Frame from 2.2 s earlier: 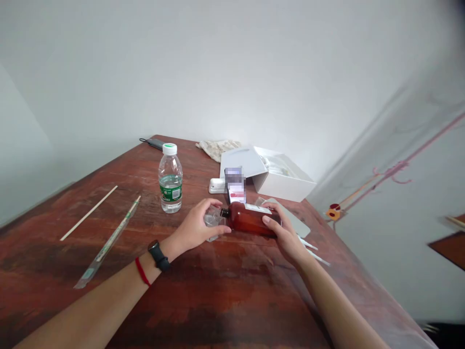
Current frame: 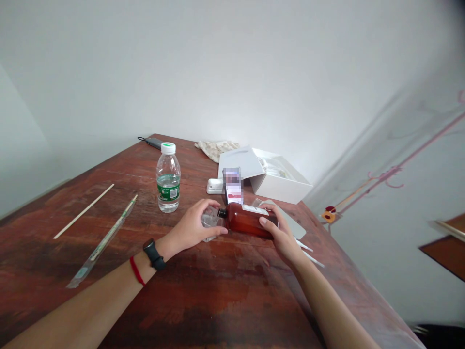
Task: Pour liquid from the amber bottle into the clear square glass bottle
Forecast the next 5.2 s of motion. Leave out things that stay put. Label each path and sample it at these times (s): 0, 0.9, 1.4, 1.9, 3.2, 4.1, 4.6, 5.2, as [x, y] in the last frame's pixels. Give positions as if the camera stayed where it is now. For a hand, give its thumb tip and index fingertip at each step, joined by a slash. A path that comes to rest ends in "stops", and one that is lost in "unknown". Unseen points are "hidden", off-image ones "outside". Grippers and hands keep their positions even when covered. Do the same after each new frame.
left hand: [227, 231]/[220, 209] [227, 231]/[220, 209] [227, 232]/[220, 209] [226, 233]/[220, 208] [227, 237]/[221, 209] [224, 240]/[223, 211] stops

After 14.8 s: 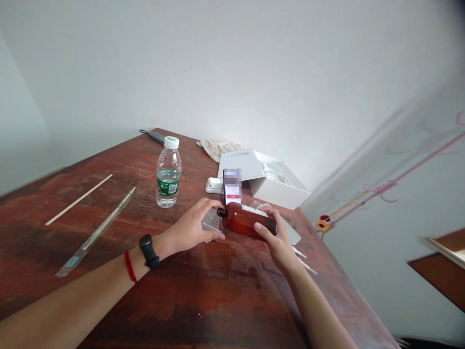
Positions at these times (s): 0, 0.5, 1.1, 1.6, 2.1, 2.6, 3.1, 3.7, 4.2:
amber bottle: [248, 221] [247, 221] [246, 221] [250, 217] [280, 207] [285, 207] [284, 205] [283, 205] [289, 205]
clear square glass bottle: [213, 222] [212, 222] [209, 221] [207, 215] [201, 208] [197, 203] stops
left hand: [225, 238]/[223, 210] [224, 236]/[224, 210] [223, 234]/[222, 204] [220, 223]/[211, 186] [213, 211]/[206, 190] [205, 195]/[196, 184] [205, 203]/[197, 185] [202, 205]/[196, 182] [210, 207]/[207, 184]
right hand: [254, 223]/[259, 213] [255, 221]/[257, 213] [253, 223]/[253, 214] [265, 215]/[252, 214] [296, 208]/[270, 203] [292, 210]/[275, 202] [294, 207]/[275, 202] [293, 207]/[274, 201] [298, 208]/[284, 202]

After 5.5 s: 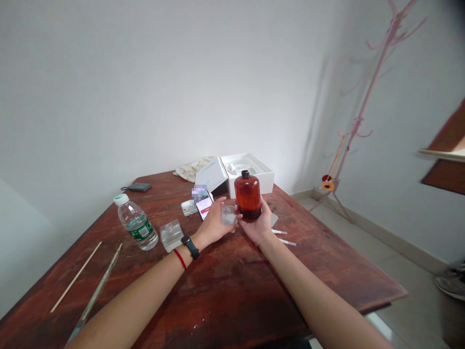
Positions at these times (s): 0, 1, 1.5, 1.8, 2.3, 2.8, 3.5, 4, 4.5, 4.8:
amber bottle: [248, 197] [238, 208] [235, 211] [236, 211] [237, 209] [234, 211] stops
clear square glass bottle: [230, 214] [194, 240] [196, 239] [195, 239] [194, 240] [195, 243] [195, 243] [193, 243] stops
left hand: [236, 224]/[229, 200] [201, 252]/[190, 223] [202, 254]/[191, 222] [202, 254]/[189, 221] [203, 254]/[191, 222] [204, 258]/[197, 225] [204, 257]/[198, 228] [204, 257]/[197, 227] [204, 256]/[194, 225] [205, 257]/[194, 226]
right hand: [256, 197]/[245, 196] [244, 206]/[232, 206] [239, 209]/[230, 210] stops

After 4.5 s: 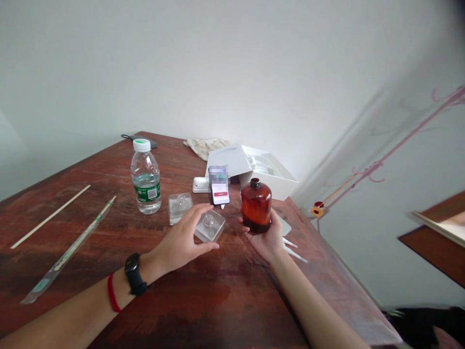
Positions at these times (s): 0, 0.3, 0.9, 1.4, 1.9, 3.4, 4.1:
left hand: [216, 243]/[215, 207] [217, 244]/[215, 207] [216, 244]/[214, 209] [214, 257]/[213, 204] [213, 253]/[207, 200] [197, 218]/[210, 235] [201, 218]/[214, 229]

